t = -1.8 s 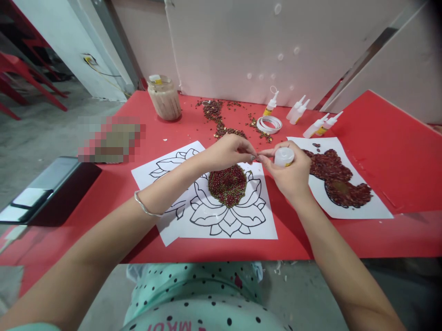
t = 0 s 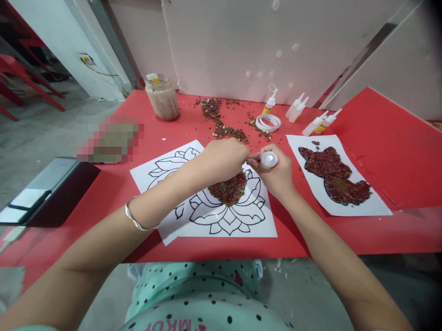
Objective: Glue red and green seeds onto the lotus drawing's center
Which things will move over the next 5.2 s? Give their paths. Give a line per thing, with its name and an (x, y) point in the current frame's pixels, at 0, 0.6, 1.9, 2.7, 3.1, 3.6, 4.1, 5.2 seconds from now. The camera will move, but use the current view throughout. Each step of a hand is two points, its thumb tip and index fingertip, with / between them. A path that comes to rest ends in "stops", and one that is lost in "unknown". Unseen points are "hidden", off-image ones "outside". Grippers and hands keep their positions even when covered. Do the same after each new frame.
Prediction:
translucent glue bottle with yellow label: (268, 161) (263, 159) (264, 160) (264, 161) (267, 159) (265, 160) (275, 154) (272, 156)
left hand: (237, 158)/(236, 164) (233, 161)/(236, 165) (234, 161)/(230, 168) (236, 161)/(232, 169) (236, 160)/(236, 167) (235, 161)/(234, 169) (243, 162)/(245, 168) (245, 157)/(247, 164)
right hand: (247, 161)/(260, 160) (246, 162)/(256, 160) (241, 162)/(252, 159) (245, 162)/(255, 160) (243, 162)/(255, 157) (244, 163)/(257, 159) (257, 151)/(266, 147) (248, 159)/(258, 150)

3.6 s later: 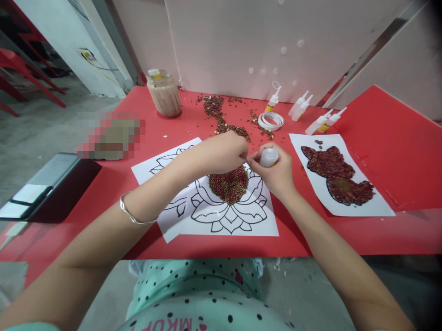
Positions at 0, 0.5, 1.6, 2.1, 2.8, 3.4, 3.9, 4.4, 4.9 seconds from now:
translucent glue bottle with yellow label: (268, 158) (278, 152) (275, 155) (280, 153) (281, 153) (281, 154) (281, 155) stops
left hand: (237, 159)/(236, 167) (245, 161)/(247, 166) (247, 155)/(250, 162) (252, 157)/(261, 163) (250, 160)/(257, 169) (249, 152)/(253, 159) (253, 155)/(254, 162) (257, 152)/(259, 160) (253, 154)/(256, 160)
right hand: (247, 161)/(259, 157) (259, 150)/(269, 145) (251, 157)/(261, 148) (258, 152)/(269, 146) (260, 154)/(275, 150) (257, 153)/(271, 149) (257, 154)/(269, 151) (256, 155)/(267, 146) (255, 156)/(264, 148)

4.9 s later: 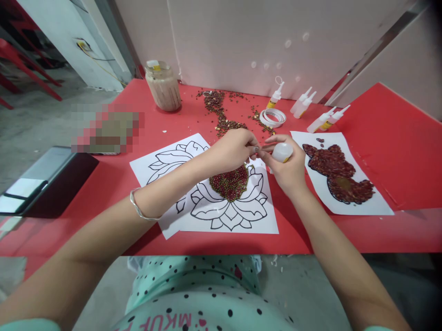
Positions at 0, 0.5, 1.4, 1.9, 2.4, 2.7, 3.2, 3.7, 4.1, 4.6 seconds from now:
translucent glue bottle with yellow label: (281, 154) (275, 157) (278, 156) (289, 148) (295, 148) (295, 147) (296, 148) (296, 147) (297, 146) (291, 154)
left hand: (254, 150)/(257, 156) (251, 152)/(253, 159) (251, 156)/(250, 165) (278, 161)/(284, 163) (294, 162)/(296, 171) (294, 166)/(294, 169) (291, 160)/(290, 173) (287, 159)/(287, 170) (284, 158)/(286, 170) (247, 122)/(244, 122)
right hand: (257, 152)/(266, 145) (257, 156)/(263, 146) (259, 154)/(266, 149) (287, 163)/(279, 145) (277, 156)/(277, 149) (279, 161)/(278, 147) (275, 158)/(280, 146) (282, 157)/(279, 144) (286, 154)/(283, 141) (315, 145)/(276, 136)

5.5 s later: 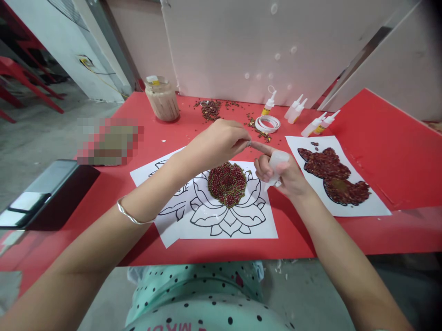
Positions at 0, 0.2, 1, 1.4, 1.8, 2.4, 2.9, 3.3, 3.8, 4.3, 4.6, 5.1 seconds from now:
translucent glue bottle with yellow label: (277, 165) (276, 165) (277, 166) (277, 165) (278, 165) (272, 167) (275, 169) (274, 170) (273, 171) (269, 172) stops
left hand: (249, 140)/(246, 149) (246, 140)/(244, 147) (247, 141)/(249, 143) (246, 142)/(248, 147) (245, 144)/(246, 147) (246, 148)/(246, 156) (241, 150)/(242, 159) (239, 155)/(241, 163) (237, 156)/(238, 163) (245, 158)/(234, 169) (249, 154)/(238, 164) (237, 156)/(238, 160)
right hand: (274, 168)/(251, 146) (275, 167)/(250, 145) (279, 168)/(252, 144) (278, 168)/(251, 145) (277, 167)/(254, 142) (263, 174)/(267, 181) (271, 177)/(266, 182) (274, 180)/(272, 187) (272, 182)/(259, 183) (273, 178)/(252, 176) (269, 176)/(257, 178) (265, 178)/(243, 170)

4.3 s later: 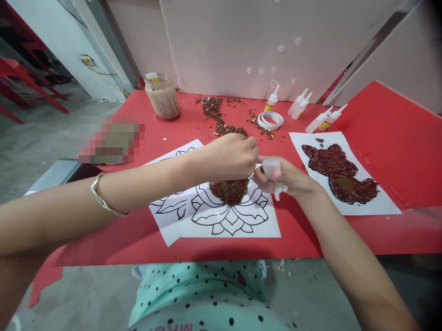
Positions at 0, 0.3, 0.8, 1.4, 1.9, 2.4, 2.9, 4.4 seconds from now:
translucent glue bottle with yellow label: (272, 169) (271, 168) (270, 169) (270, 172) (276, 169) (282, 171) (283, 174) (279, 177)
left hand: (247, 155)/(236, 167) (251, 151)/(240, 161) (239, 153)/(240, 157) (241, 154)/(244, 161) (252, 151)/(253, 155) (254, 173)/(256, 171) (254, 180)/(256, 176) (250, 174)/(250, 180)
right hand: (276, 176)/(254, 174) (272, 174)/(259, 176) (268, 175)/(244, 168) (269, 185)/(247, 175) (276, 176)/(244, 159) (296, 170)/(259, 179) (294, 174)/(255, 181) (292, 180)/(249, 187)

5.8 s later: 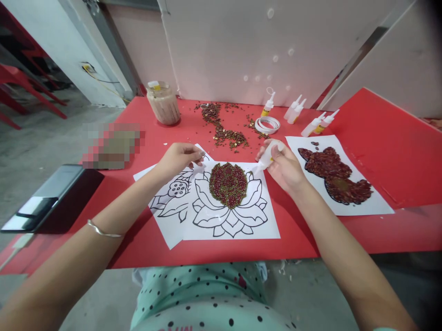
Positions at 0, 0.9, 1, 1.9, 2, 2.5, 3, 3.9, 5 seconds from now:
translucent glue bottle with yellow label: (269, 154) (268, 154) (268, 155) (269, 149) (271, 149) (264, 151) (263, 153) (270, 156) (232, 180)
left hand: (209, 153)/(202, 159) (210, 153)/(199, 161) (211, 156)/(199, 161) (207, 163)/(201, 169) (208, 163)/(200, 170) (208, 162)/(204, 168) (210, 165)/(204, 170) (220, 178)/(199, 176) (219, 173)/(209, 177)
right hand: (272, 144)/(267, 144) (269, 150)/(268, 147) (267, 151)/(268, 148) (269, 140)/(270, 139) (272, 140)/(273, 140) (279, 136)/(265, 138) (277, 139)/(266, 141) (249, 161)/(261, 151) (222, 184)/(223, 183)

